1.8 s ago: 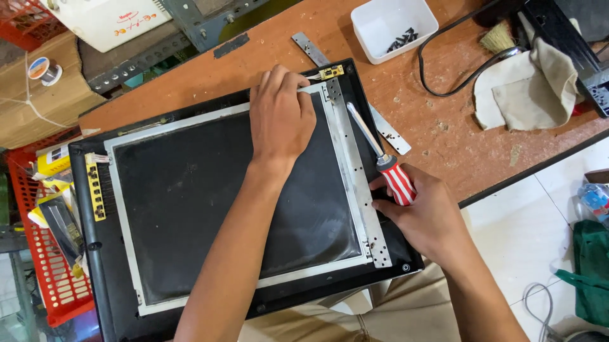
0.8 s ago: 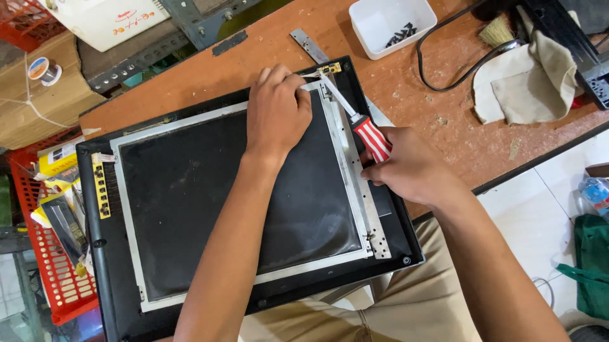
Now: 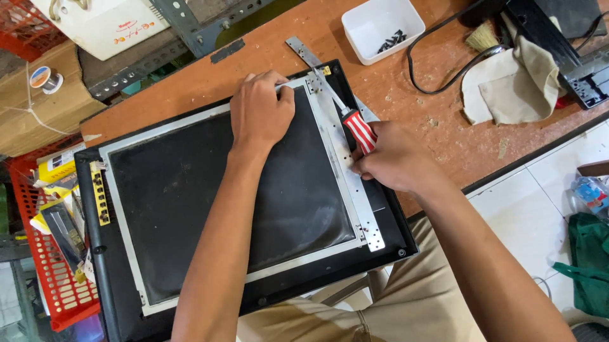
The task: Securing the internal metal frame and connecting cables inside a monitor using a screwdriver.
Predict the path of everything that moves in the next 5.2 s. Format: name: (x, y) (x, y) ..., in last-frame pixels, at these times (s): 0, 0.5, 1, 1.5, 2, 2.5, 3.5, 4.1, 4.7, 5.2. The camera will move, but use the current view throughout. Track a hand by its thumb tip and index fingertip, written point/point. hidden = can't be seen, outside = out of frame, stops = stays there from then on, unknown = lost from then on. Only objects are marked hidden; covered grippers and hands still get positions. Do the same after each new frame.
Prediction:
screwdriver with stars-and-stripes handle: (351, 117) (342, 117) (341, 125) (377, 201) (453, 191) (464, 142) (562, 152) (568, 155) (563, 159) (562, 164)
white plastic tub of screws: (383, 28) (383, 28) (383, 28) (383, 28) (383, 28) (383, 28) (451, 124) (442, 132) stops
perforated metal bracket strip: (349, 162) (343, 156) (341, 158) (339, 152) (339, 145) stops
left hand: (282, 88)/(287, 87) (279, 86)/(286, 83) (278, 81)/(284, 83) (280, 85)/(285, 81) (340, 215)/(341, 186) (354, 162)/(354, 146) (401, 160)/(400, 165) (421, 135)/(434, 144) (426, 149)/(426, 145) (420, 149)/(433, 157)
right hand: (356, 172)/(358, 159) (357, 167)/(356, 157) (356, 168)/(366, 161) (384, 230)/(393, 220) (424, 216)/(437, 219) (478, 175)/(495, 160) outside outside/(592, 187) outside/(606, 185) outside/(608, 188)

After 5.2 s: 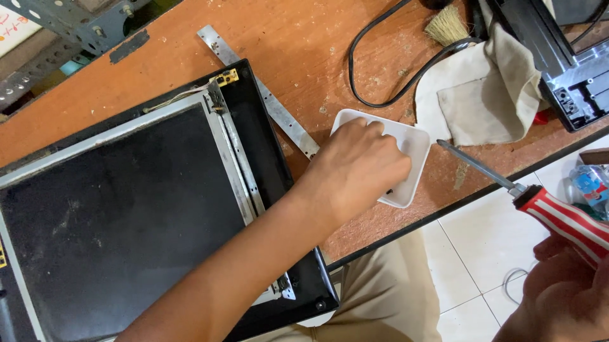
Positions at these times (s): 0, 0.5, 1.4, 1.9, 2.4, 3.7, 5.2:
screwdriver with stars-and-stripes handle: (533, 199) (535, 198) (487, 202) (466, 216) (471, 236) (431, 240) (446, 261)
small black screw: hidden hidden hidden (357, 167) (348, 184) (304, 225) (344, 231)
left hand: (366, 170)/(380, 181) (381, 145)/(379, 150) (359, 139)/(372, 140) (349, 170)/(358, 151) (339, 188)/(345, 171) (267, 260)/(284, 232) (287, 308)/(279, 259)
right hand: outside/(587, 233) outside/(579, 233) (570, 248)/(571, 220) (551, 282)/(562, 240) (569, 318)/(570, 255) (511, 266)/(480, 247) (520, 285)/(494, 267)

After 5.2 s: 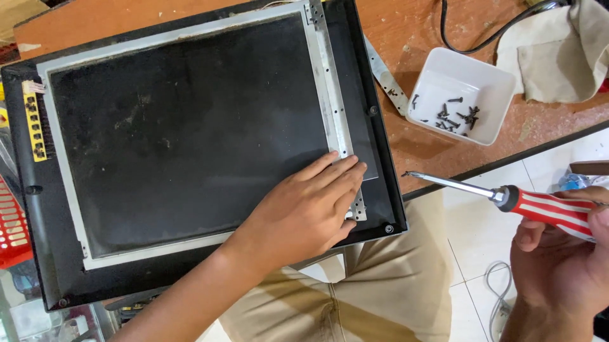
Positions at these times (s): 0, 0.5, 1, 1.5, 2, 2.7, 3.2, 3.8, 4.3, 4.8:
screwdriver with stars-and-stripes handle: (514, 199) (515, 215) (492, 218) (472, 196) (488, 202) (500, 200) stops
small black screw: (405, 174) (403, 186) (386, 184) (374, 168) (388, 178) (397, 176) stops
left hand: (361, 227)/(361, 179) (402, 199)/(406, 182) (367, 185)/(383, 178) (356, 164)/(369, 164) (369, 189)/(397, 165) (367, 217)/(362, 187) (370, 219)/(369, 179) (368, 215)/(362, 187) (364, 210)/(354, 196) (366, 211)/(357, 192)
right hand: (595, 214)/(565, 203) (607, 234)/(567, 214) (596, 246)/(558, 222) (554, 230)/(535, 193) (586, 210)/(540, 205) (593, 212)/(550, 206) (596, 215)/(551, 207) (589, 215)/(558, 205) stops

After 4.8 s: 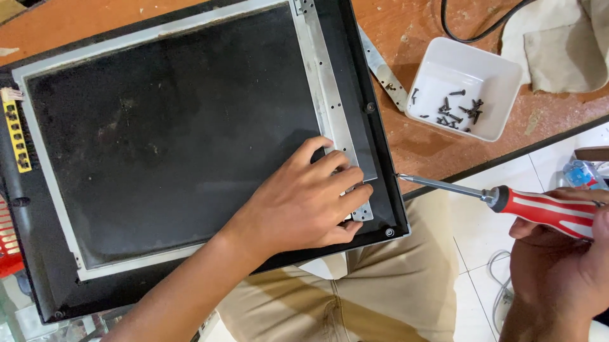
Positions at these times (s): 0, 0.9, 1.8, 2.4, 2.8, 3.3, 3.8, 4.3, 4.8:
screwdriver with stars-and-stripes handle: (505, 199) (491, 222) stops
small black screw: (397, 176) (384, 204) (384, 204) (384, 203) (384, 204) (378, 206) stops
left hand: (363, 214)/(353, 195) (355, 217)/(344, 205) (329, 228)/(346, 189) (330, 225)/(330, 191) (347, 219)/(340, 188) (339, 223)/(339, 197) (336, 220)/(335, 203) (339, 228)/(327, 202) (338, 219)/(333, 204)
right hand: (601, 213)/(567, 202) (586, 231)/(565, 228) (592, 229)/(561, 228) (592, 226)/(556, 226) (595, 225)/(551, 232) (588, 224)/(549, 230) (594, 227)/(556, 229) (595, 228)/(556, 229) (595, 223)/(558, 218)

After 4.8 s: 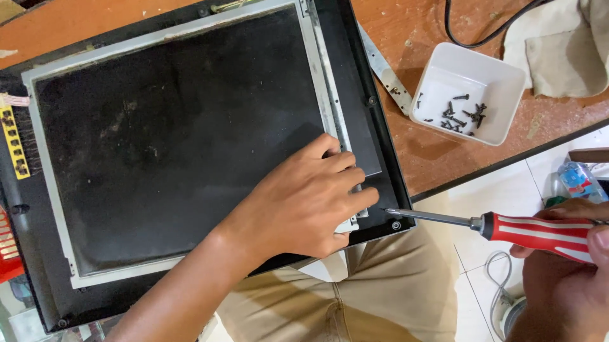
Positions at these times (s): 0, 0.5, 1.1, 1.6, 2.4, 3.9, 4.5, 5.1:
screwdriver with stars-and-stripes handle: (493, 226) (493, 225) (491, 224) (490, 221) (491, 223) (471, 228) (463, 226) (430, 217)
small black screw: (383, 210) (384, 209) (383, 208) (381, 205) (383, 208) (377, 212) (378, 207) (368, 206)
left hand: (345, 223)/(342, 209) (349, 202)/(348, 200) (352, 225)/(344, 204) (351, 220)/(340, 210) (353, 219)/(340, 203) (355, 224)/(344, 204) (353, 222)/(344, 205) (357, 227)/(351, 200)
right hand: (598, 226)/(561, 221) (598, 228)/(560, 228) (593, 224)/(558, 222) (593, 220)/(545, 233) (590, 224)/(560, 221) (564, 236)/(551, 213) (546, 236)/(533, 211) (470, 280)/(513, 200)

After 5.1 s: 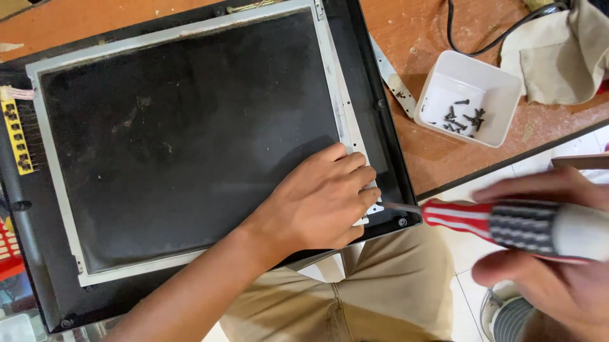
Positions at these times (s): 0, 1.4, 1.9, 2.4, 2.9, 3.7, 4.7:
screwdriver with stars-and-stripes handle: (440, 213) (422, 228) (430, 231) (428, 232) (421, 222) (435, 225) (444, 203)
small black screw: (380, 203) (390, 237) (397, 240) (396, 239) (391, 232) (396, 226) (398, 219)
left hand: (364, 225)/(358, 199) (360, 216)/(367, 192) (361, 216)/(370, 191) (361, 215)/(370, 189) (360, 217)/(373, 188) stops
right hand: (478, 271)/(520, 195) (504, 250)/(472, 183) (491, 246)/(476, 188) (491, 249)/(477, 201) (476, 228)/(496, 159) (474, 252)/(511, 188) (505, 201)/(549, 148)

